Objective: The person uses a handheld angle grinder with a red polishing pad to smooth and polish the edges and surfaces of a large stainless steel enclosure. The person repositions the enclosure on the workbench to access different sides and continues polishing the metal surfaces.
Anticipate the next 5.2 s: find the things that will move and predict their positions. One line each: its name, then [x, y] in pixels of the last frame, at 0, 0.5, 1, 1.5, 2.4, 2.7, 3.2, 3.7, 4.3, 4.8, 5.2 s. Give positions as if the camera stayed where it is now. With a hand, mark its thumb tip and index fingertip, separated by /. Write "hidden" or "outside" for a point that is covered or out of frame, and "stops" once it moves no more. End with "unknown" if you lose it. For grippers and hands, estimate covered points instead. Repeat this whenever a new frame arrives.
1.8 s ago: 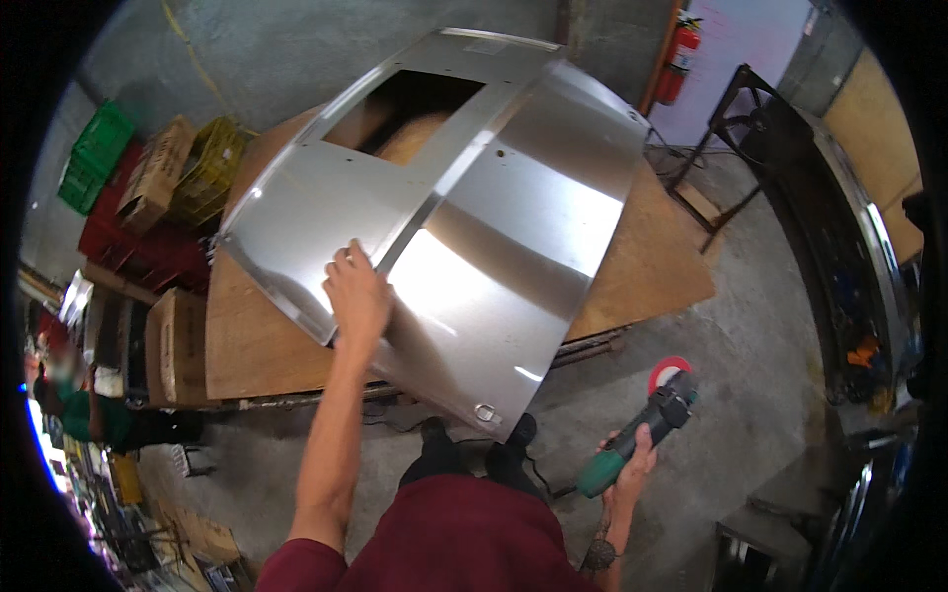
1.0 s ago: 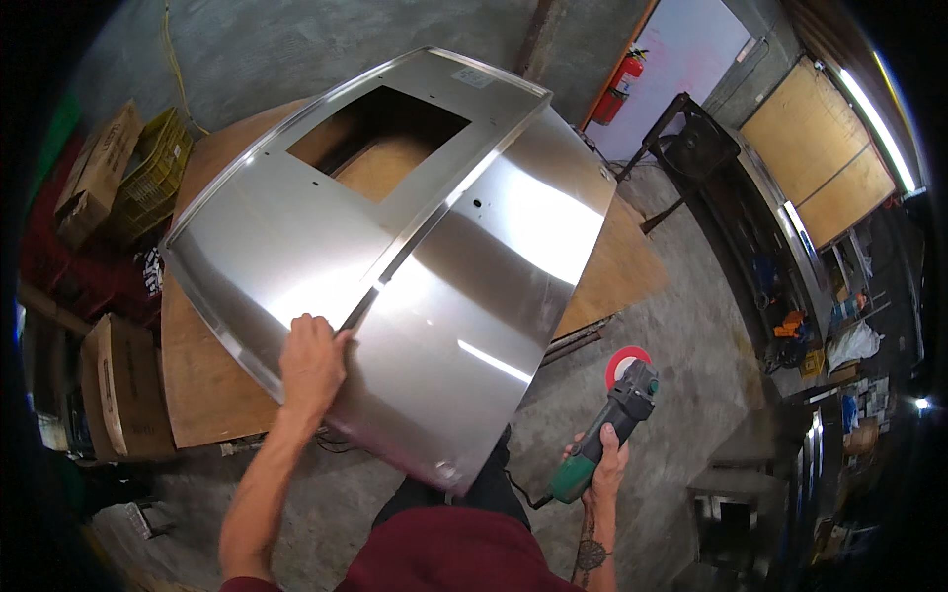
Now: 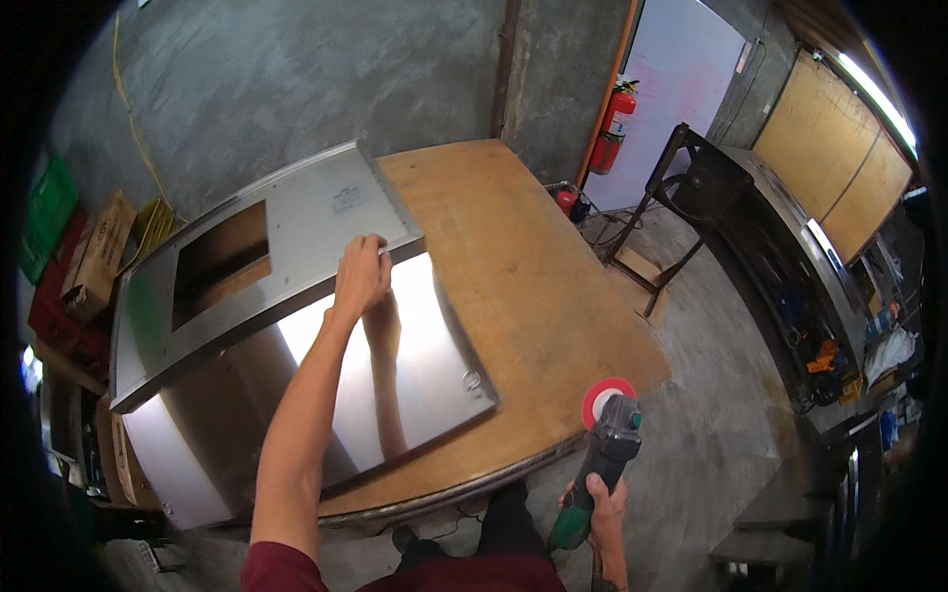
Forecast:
stainless steel enclosure: [281, 326] [277, 327] [344, 340] [376, 345] [418, 331] [413, 333] [383, 352] [370, 365] stops
angle grinder with red pad: [603, 459] [668, 404] [685, 401] [662, 477] [611, 558] [629, 560] [682, 533] [683, 516] [617, 552] [628, 534] [628, 520]
left hand: [385, 253]/[378, 242] [385, 232]/[368, 225] [511, 273]/[492, 251] [427, 262]/[415, 249] [491, 282]/[476, 258] [534, 311]/[541, 295] [512, 361]/[530, 345] outside/[646, 538] outside/[587, 572] outside/[616, 559] [629, 581]/[628, 551]
right hand: [592, 473]/[591, 468] [664, 413]/[661, 417] [685, 407]/[678, 411] [657, 482]/[652, 482] [596, 561]/[599, 555] [611, 566]/[611, 559] [672, 549]/[663, 541] [677, 539]/[662, 523] [631, 536]/[645, 523] [632, 514]/[636, 506] [624, 502]/[634, 485]

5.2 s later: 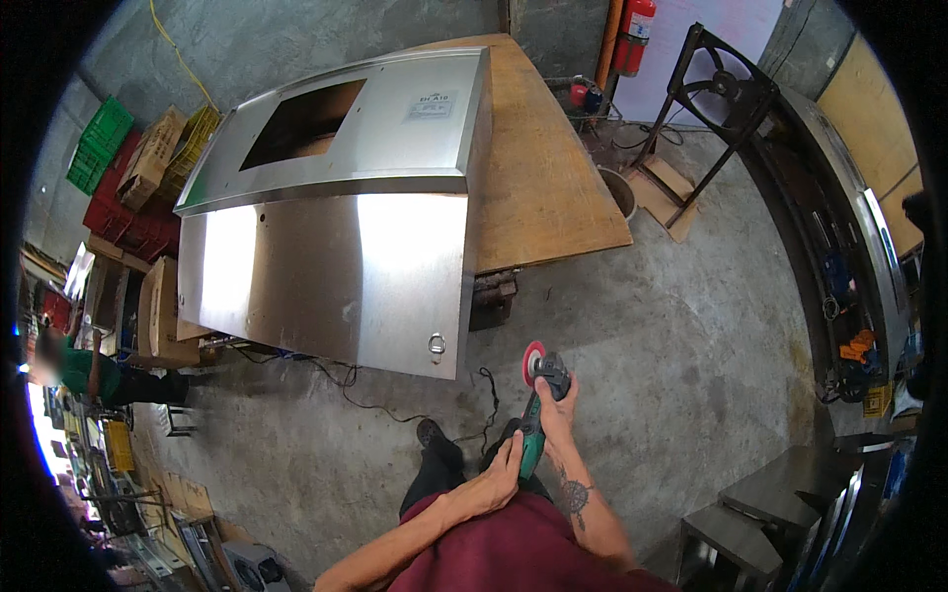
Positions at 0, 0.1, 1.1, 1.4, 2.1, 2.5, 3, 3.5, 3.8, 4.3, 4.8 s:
stainless steel enclosure: [338, 207] [338, 207] [365, 212] stops
angle grinder with red pad: [539, 403] [537, 401] [493, 423] [490, 425] [489, 424] [489, 425] [491, 422] [497, 425] [502, 421] [493, 416] [494, 417]
left hand: [515, 477]/[519, 434] [520, 480]/[517, 434] [382, 267]/[364, 236] stops
right hand: [541, 380]/[569, 371] [536, 379]/[564, 369] [490, 406]/[520, 399] [486, 404]/[516, 398] [485, 402]/[515, 397] [485, 404]/[516, 399] [485, 406]/[516, 399] [487, 416]/[525, 404] [486, 414]/[530, 403] [475, 415]/[516, 402] [475, 414]/[518, 400]

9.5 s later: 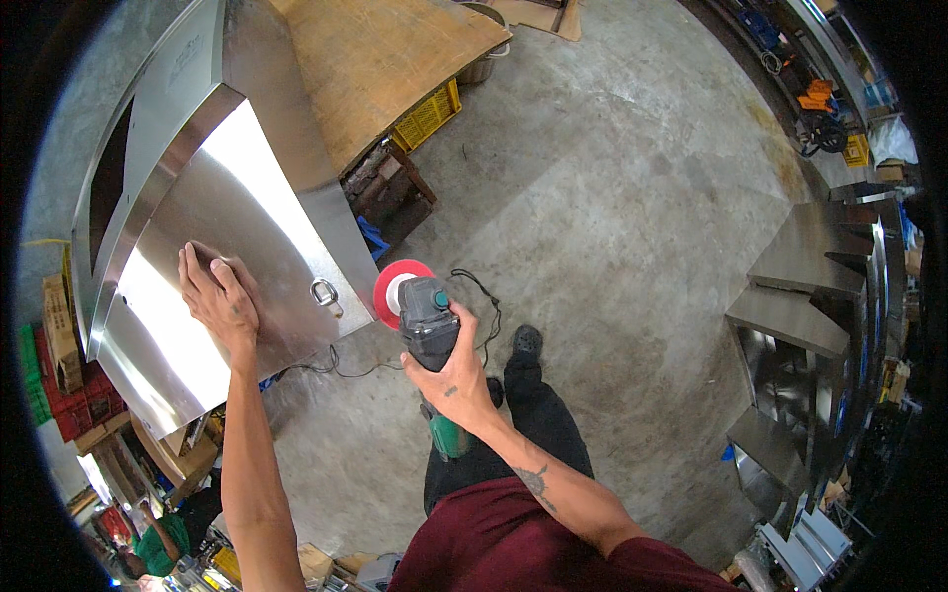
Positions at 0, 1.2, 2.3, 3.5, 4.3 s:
right hand: [407, 356]/[452, 300] [403, 351]/[448, 299] [398, 351]/[448, 305] [401, 347]/[450, 304] [409, 336]/[453, 300]

